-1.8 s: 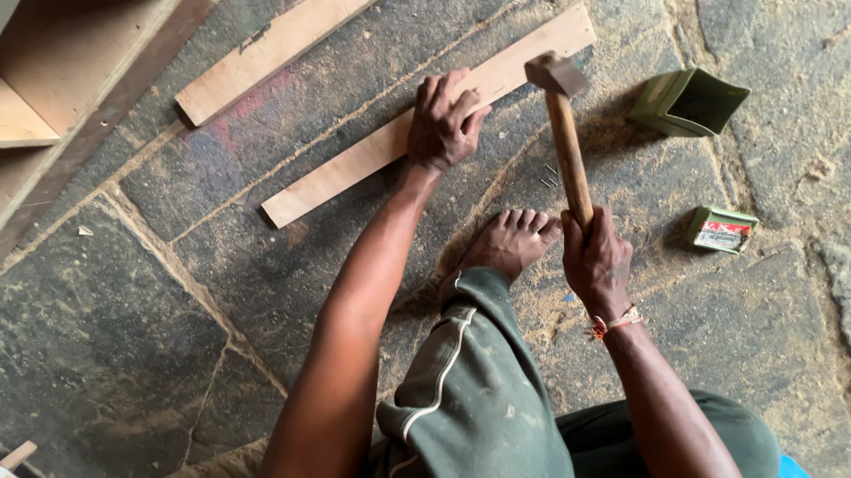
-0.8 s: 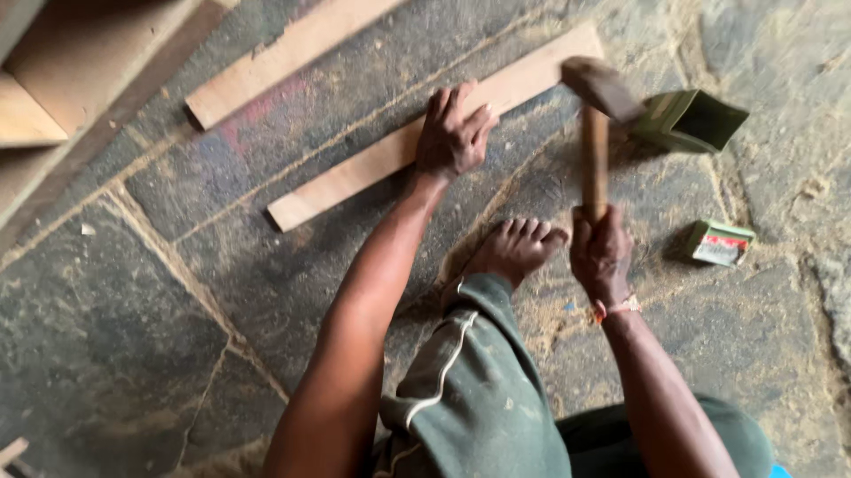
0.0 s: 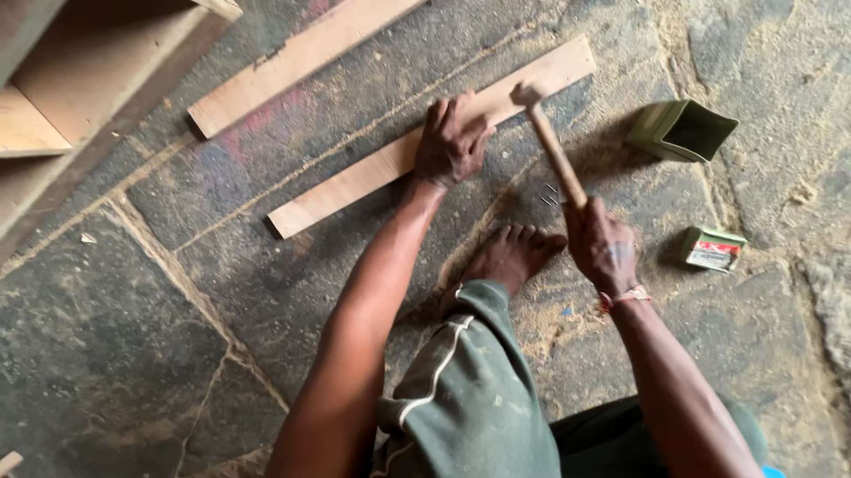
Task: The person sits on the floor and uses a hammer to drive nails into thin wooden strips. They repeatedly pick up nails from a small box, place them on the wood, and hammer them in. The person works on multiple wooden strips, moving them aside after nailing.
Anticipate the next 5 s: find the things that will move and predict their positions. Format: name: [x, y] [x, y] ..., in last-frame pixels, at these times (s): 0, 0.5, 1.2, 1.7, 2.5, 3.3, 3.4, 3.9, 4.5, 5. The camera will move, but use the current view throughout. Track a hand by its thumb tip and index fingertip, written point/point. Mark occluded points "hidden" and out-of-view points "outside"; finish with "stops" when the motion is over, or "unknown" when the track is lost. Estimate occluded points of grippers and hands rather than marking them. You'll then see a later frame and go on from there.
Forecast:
hammer with wooden handle: [556, 155] [571, 160] [625, 192] [646, 206] [602, 203] [554, 170] [549, 167] [547, 160] [558, 175] [557, 154]
light wooden strip: [433, 137] [433, 123] [482, 103] [482, 103] [483, 102] [483, 98] [482, 97] [486, 93] [499, 98] [495, 100]
left hand: [493, 125]/[484, 117] [490, 128]/[484, 116] [547, 102]/[545, 97] [562, 186]/[552, 177] [490, 125]/[491, 117] [492, 99]/[494, 101] [493, 98]/[492, 102] [495, 99]/[492, 103] [495, 116]/[479, 105] [497, 121]/[478, 92]
right hand: [575, 211]/[592, 219] [567, 204]/[586, 213] [614, 262]/[619, 276] [631, 270]/[634, 288] [601, 266]/[604, 278] [562, 234]/[578, 243] [557, 229]/[573, 237] [559, 221]/[572, 234] [565, 223]/[579, 224] [567, 217]/[581, 222]

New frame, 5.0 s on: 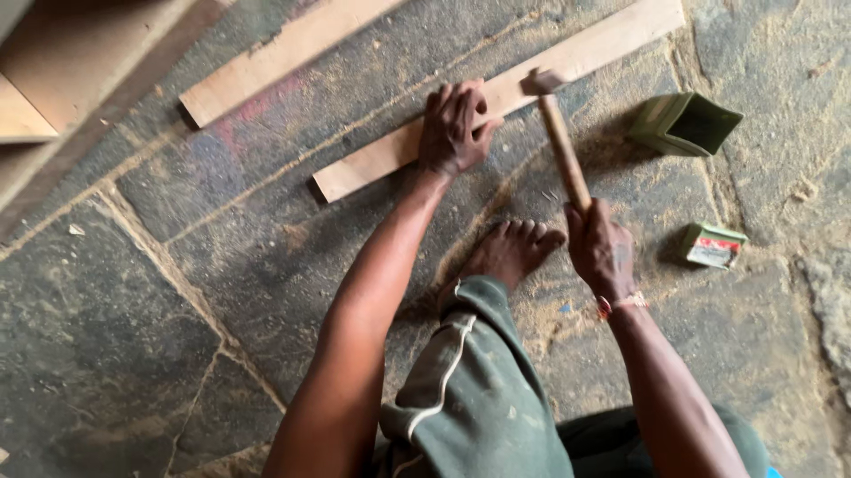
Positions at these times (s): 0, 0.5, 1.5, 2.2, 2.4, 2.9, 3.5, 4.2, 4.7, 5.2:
hammer with wooden handle: [564, 153] [578, 181] [578, 143] [632, 207] [630, 208] [626, 206] [614, 206] [599, 197] [567, 188] [532, 181]
light wooden strip: [501, 97] [500, 91] [506, 95] [490, 88] [490, 88] [490, 88] [497, 85] [573, 61] [586, 54] [588, 55]
left hand: [503, 119]/[484, 90] [502, 118]/[482, 87] [500, 117]/[485, 82] [541, 190]/[534, 185] [538, 198]/[535, 184] [552, 191]/[553, 179] [337, 149]/[336, 141] [475, 129]/[473, 127] [490, 127]/[486, 128] [485, 124]/[482, 128]
right hand: [573, 218]/[587, 224] [572, 214]/[589, 213] [584, 208]/[602, 218] [620, 274]/[617, 291] [620, 273]/[619, 291] [617, 271]/[619, 287] [610, 270]/[614, 286] [596, 265]/[605, 282] [575, 255]/[591, 268] [558, 242]/[575, 253]

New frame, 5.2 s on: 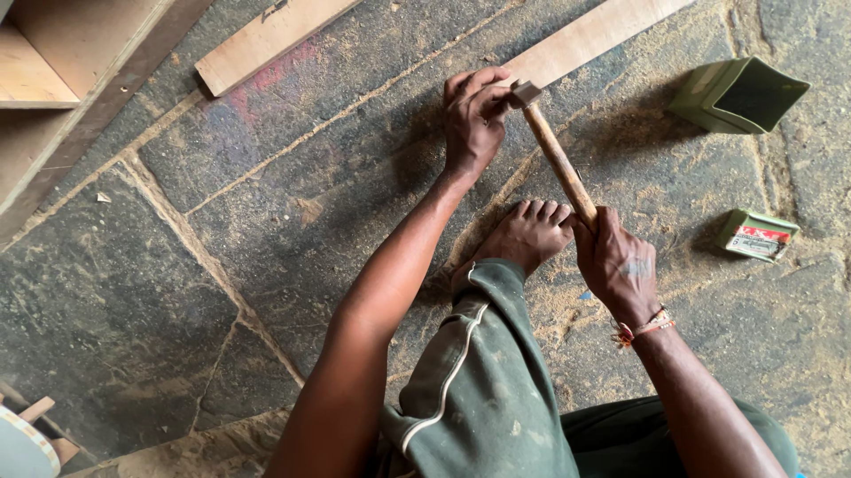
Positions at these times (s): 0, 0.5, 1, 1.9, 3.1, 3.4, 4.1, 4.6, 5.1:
hammer with wooden handle: [556, 157] [578, 147] [588, 163] [572, 149] [443, 248] [499, 223] [690, 169] [678, 163] [626, 164]
light wooden strip: [625, 17] [623, 10] [629, 19] [635, 22] [460, 147] [488, 119] [598, 43] [598, 43] [590, 38]
left hand: [508, 94]/[504, 99] [509, 109]/[491, 72] [508, 114]/[485, 76] [507, 112]/[487, 73] [370, 239]/[344, 214] [383, 219]/[364, 200] [603, 192]/[591, 184] [576, 116]/[577, 113] [534, 83]/[533, 67]
right hand: [580, 222]/[598, 234] [589, 217]/[604, 226] [592, 210]/[610, 212] [594, 209]/[610, 214] [468, 292]/[483, 293] [524, 281]/[535, 274] [674, 244]/[689, 254] [666, 241]/[680, 252] [625, 233]/[639, 240]

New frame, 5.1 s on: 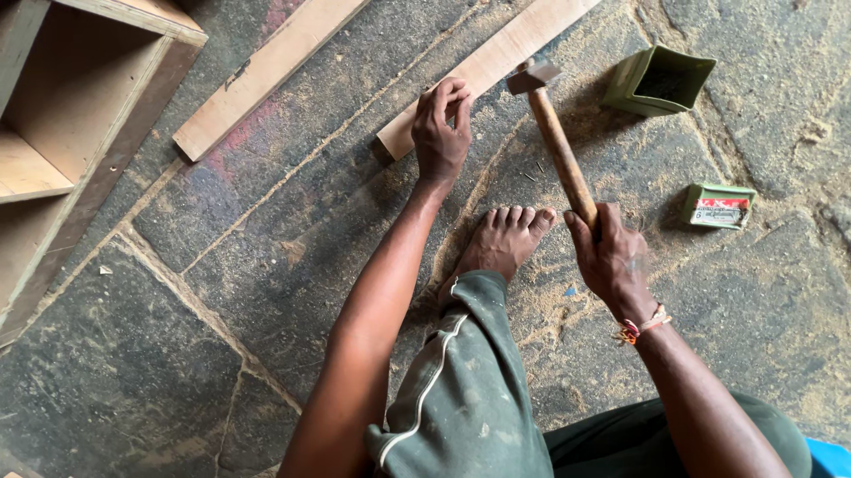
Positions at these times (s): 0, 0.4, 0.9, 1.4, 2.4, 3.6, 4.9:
hammer with wooden handle: [560, 154] [519, 153] [530, 136] [543, 149] [532, 151] [585, 133] [629, 131]
light wooden strip: [508, 49] [512, 50] [509, 43] [513, 45] [510, 50] [502, 58] [461, 95]
left hand: [464, 97]/[459, 83] [461, 100]/[455, 85] [464, 111]/[434, 80] [452, 117]/[429, 92] [449, 119]/[432, 95] [448, 122]/[429, 99] [404, 177]/[396, 170]
right hand: [571, 218]/[589, 222] [544, 212]/[565, 221] [550, 207]/[570, 215] [545, 208]/[562, 211] [544, 205]/[565, 214] [581, 207]/[589, 224] [617, 207]/[623, 228]

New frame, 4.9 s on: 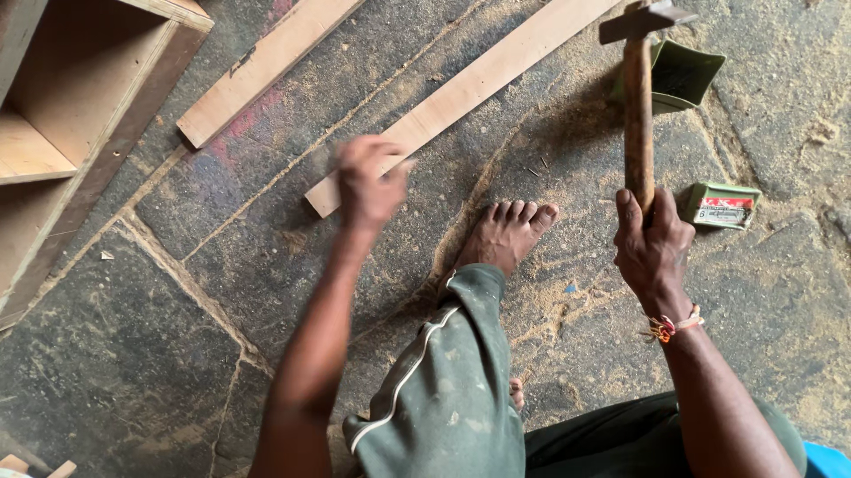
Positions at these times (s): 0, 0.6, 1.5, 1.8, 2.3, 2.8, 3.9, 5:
hammer with wooden handle: [638, 117] [616, 134] [603, 135] [582, 138] [517, 163] [501, 163] [506, 159] [527, 156]
left hand: [413, 164]/[405, 156] [539, 160]/[537, 150] [458, 128]/[460, 125] [431, 127]/[418, 106] [440, 124]/[431, 108] [437, 127]/[429, 108] [438, 141]/[410, 115] [438, 141]/[411, 112]
right hand: [626, 193]/[632, 215] [612, 206]/[622, 226] [603, 202]/[614, 219] [587, 207]/[600, 224] [544, 223]/[565, 225] [532, 220]/[553, 222] [548, 206]/[567, 213] [554, 207]/[574, 214]

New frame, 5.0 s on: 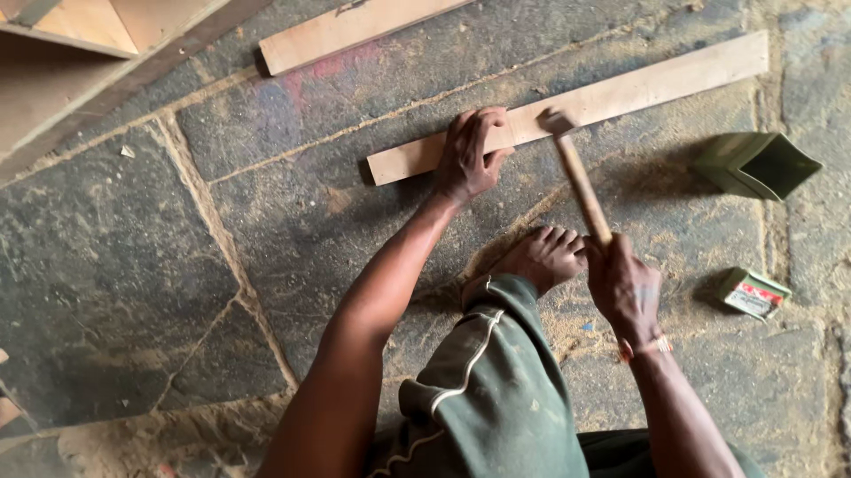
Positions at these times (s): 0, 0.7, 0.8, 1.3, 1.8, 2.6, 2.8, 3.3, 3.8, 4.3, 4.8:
hammer with wooden handle: [580, 182] [629, 161] [637, 170] [632, 212] stops
light wooden strip: [572, 109] [561, 89] [561, 92] [557, 95] [493, 32] stops
light wooden strip with dark chipped edge: [386, 13] [386, 13] [386, 13] [386, 13] outside [548, 106] [543, 121] [535, 132] [552, 136] [568, 138] [580, 132]
left hand: [506, 139]/[494, 102] [503, 135]/[497, 103] [505, 134]/[498, 101] [493, 129]/[486, 93] [399, 15]/outside [477, 136]/[480, 102] [473, 129]/[490, 112] [468, 111]/[498, 128] [478, 119]/[505, 135] [496, 147]/[503, 141] [489, 172]/[485, 140]
right hand: [590, 239]/[606, 251] [614, 226]/[627, 238] [620, 230]/[627, 243] [616, 272]/[625, 280] [620, 282]/[637, 294] [622, 278]/[640, 289] stops

